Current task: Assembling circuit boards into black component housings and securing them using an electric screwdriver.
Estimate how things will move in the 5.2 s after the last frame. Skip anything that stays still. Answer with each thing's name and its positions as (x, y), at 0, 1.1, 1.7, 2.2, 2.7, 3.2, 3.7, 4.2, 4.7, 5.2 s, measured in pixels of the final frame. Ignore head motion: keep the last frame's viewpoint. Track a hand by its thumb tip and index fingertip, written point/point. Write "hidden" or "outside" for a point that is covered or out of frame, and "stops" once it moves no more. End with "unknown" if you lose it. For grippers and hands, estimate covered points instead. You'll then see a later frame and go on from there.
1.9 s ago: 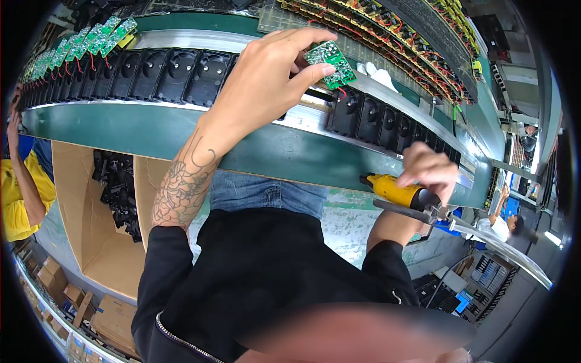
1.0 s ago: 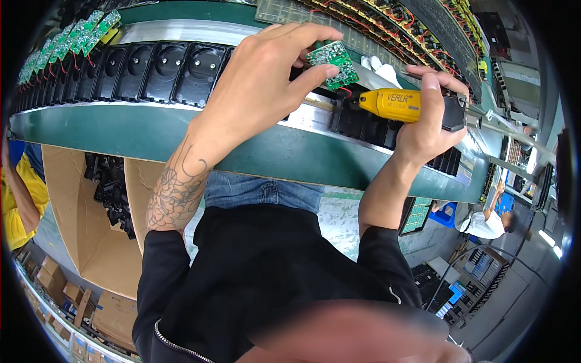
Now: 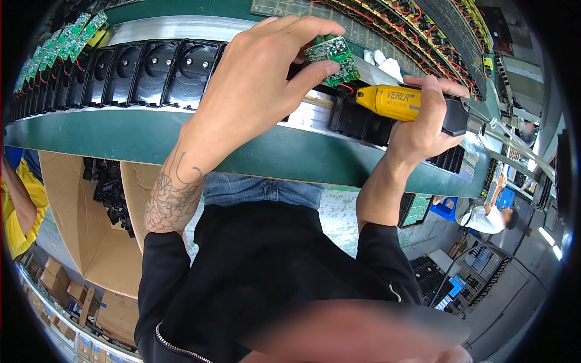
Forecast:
yellow electric screwdriver: (402, 104) (371, 258) (371, 258) (371, 258) (390, 199) (425, 113) (411, 109) (411, 108) (415, 108) (412, 192)
green circuit board with wires: (341, 62) (372, 62) (382, 72) (383, 75) (378, 74) (378, 76) (376, 76) (374, 76) (371, 74) (363, 60)
black plastic housing: (346, 115) (346, 115) (346, 115) (346, 115) (346, 115) (346, 115) (346, 115) (346, 115) (346, 115) (361, 122)
right hand: (424, 82)/(431, 80) (367, 98)/(367, 88) (373, 100)/(375, 99) (372, 103)/(372, 99) (378, 222)/(375, 179) (436, 87)/(443, 76) (415, 83)/(423, 73) (417, 85)/(425, 77) (416, 85)/(426, 79) (411, 191)/(422, 163)

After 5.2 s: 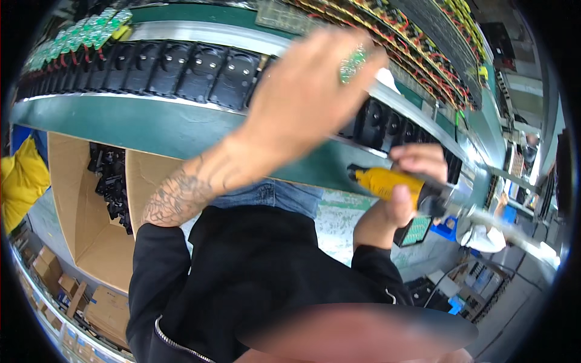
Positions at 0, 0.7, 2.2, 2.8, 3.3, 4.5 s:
yellow electric screwdriver: (398, 187) (410, 227) stops
green circuit board with wires: (352, 65) (369, 46) (369, 46) hidden hidden hidden
green circuit board with wires: hidden hidden outside outside (400, 30) (386, 84)
black plastic housing: (350, 123) (310, 99) (310, 99) (310, 99) (310, 99) hidden
left hand: (358, 95)/(381, 74) outside (405, 58)/(406, 41) (391, 11)/(393, 16) (404, 40)/(401, 15) (380, 96)/(393, 67)
right hand: (399, 189)/(410, 162) (466, 213)/(444, 172) (460, 11)/(456, 8) outside (434, 84)/(444, 81) (376, 111)/(376, 109)

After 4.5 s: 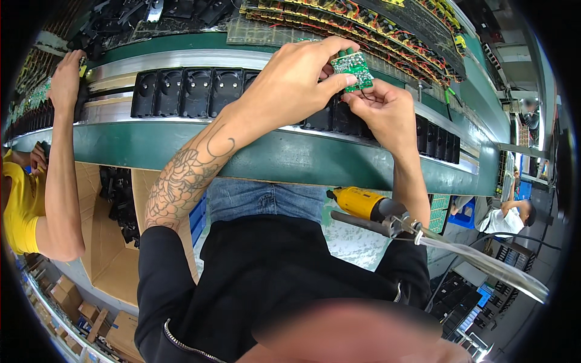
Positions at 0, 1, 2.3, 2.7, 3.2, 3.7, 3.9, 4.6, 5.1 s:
yellow electric screwdriver: (365, 204) (402, 114) (382, 102) (390, 158) stops
green circuit board with wires: (351, 71) (332, 69) (333, 73) (341, 71) (344, 69) (352, 75) stops
left hand: (344, 83)/(352, 53) (329, 80)/(335, 52) (328, 82)/(333, 53) (335, 77)/(343, 45) (338, 75)/(342, 43) (342, 83)/(348, 53) (343, 84)/(349, 53) (345, 83)/(350, 51) (341, 86)/(351, 56)
right hand: (350, 101)/(350, 98) (407, 96)/(419, 82) (381, 76)/(398, 71) (388, 113)/(396, 92) (358, 103)/(359, 95) (360, 106)/(372, 71) (360, 106)/(372, 72) (359, 106)/(370, 73) (424, 183)/(411, 144)

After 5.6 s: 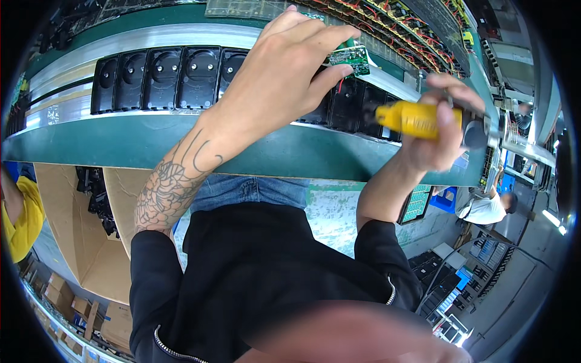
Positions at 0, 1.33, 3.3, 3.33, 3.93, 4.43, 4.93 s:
yellow electric screwdriver: (422, 121) (399, 98) (402, 193) stops
green circuit board with wires: hidden hidden (311, 35) (311, 35) (317, 33) (273, 14) (273, 14)
green circuit board with wires: (349, 61) (351, 66) (351, 45) (351, 45) (352, 43) (317, 31) (317, 31)
black plastic housing: hidden hidden (304, 89) (304, 89) (292, 77) (260, 73) (260, 73)
black plastic housing: (344, 107) (344, 107) (344, 107) (344, 107) (332, 92) (295, 83) (295, 83)
row of black plastic housings: (396, 127) hidden (399, 122) (399, 121) (388, 120) (377, 111) (383, 117)
left hand: (343, 70)/(360, 38) (337, 71)/(354, 38) (190, 108)/(189, 82) (224, 117)/(228, 88) (294, 133)/(310, 110) (285, 142)/(298, 123) (274, 119)/(281, 106)
right hand: (437, 104)/(449, 92) (413, 76)/(422, 70) (444, 145)/(444, 143) (444, 147)/(444, 144) (447, 148)/(443, 145) (447, 120)/(444, 133) (445, 45)/(450, 25)

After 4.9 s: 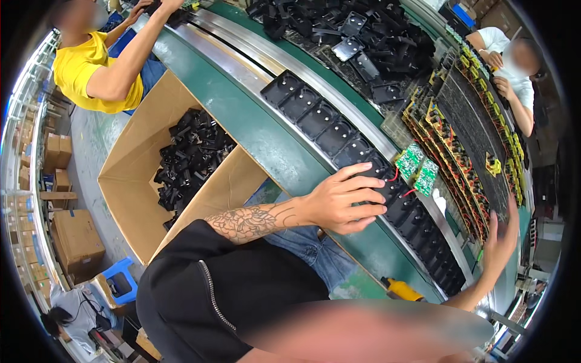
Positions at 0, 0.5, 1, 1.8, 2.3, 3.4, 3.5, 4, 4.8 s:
yellow electric screwdriver: (404, 291) (404, 291) (404, 291) (404, 291) (404, 291) (404, 291) (404, 291) (415, 280) (441, 227)
green circuit board with wires: (492, 164) (492, 161) (480, 208) (437, 207) (439, 194) (432, 195) (427, 197) (423, 193) (423, 191)
left hand: (369, 212)/(380, 207) (368, 211)/(380, 206) (419, 200)/(442, 180) (437, 207)/(445, 186) (439, 198)/(445, 177) (429, 200)/(437, 183) (424, 201)/(433, 185) (419, 197)/(421, 179) (417, 199)/(422, 180)
right hand: (494, 212)/(504, 196) (491, 174)/(496, 162) (480, 219)/(485, 195) (429, 233)/(433, 223) (417, 213)/(419, 212) (415, 214)/(418, 208) (415, 219)/(416, 215) (401, 309)/(413, 287) (443, 217)/(460, 213)

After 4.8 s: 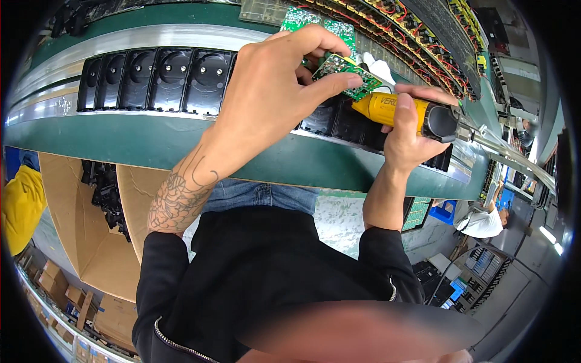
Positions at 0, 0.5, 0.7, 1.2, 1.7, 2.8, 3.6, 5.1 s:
yellow electric screwdriver: (399, 112) (400, 113) (404, 116) (365, 242) (365, 242) (365, 242) (410, 114) (411, 115)
green circuit board with wires: (349, 76) (347, 77) (347, 77) (354, 80) (362, 75) (363, 81) stops
left hand: (345, 86)/(341, 58) (345, 88)/(340, 59) (343, 85)/(342, 58) (350, 82)/(358, 59) (365, 76)/(378, 54) (366, 80)/(380, 51) (361, 84)/(373, 53) (361, 83)/(373, 58)
right hand: (396, 95)/(420, 84) (402, 98)/(421, 86) (411, 100)/(428, 88) (385, 115)/(387, 101) (368, 103)/(369, 103) (392, 203)/(390, 163) (420, 100)/(431, 83) (422, 101)/(438, 90)

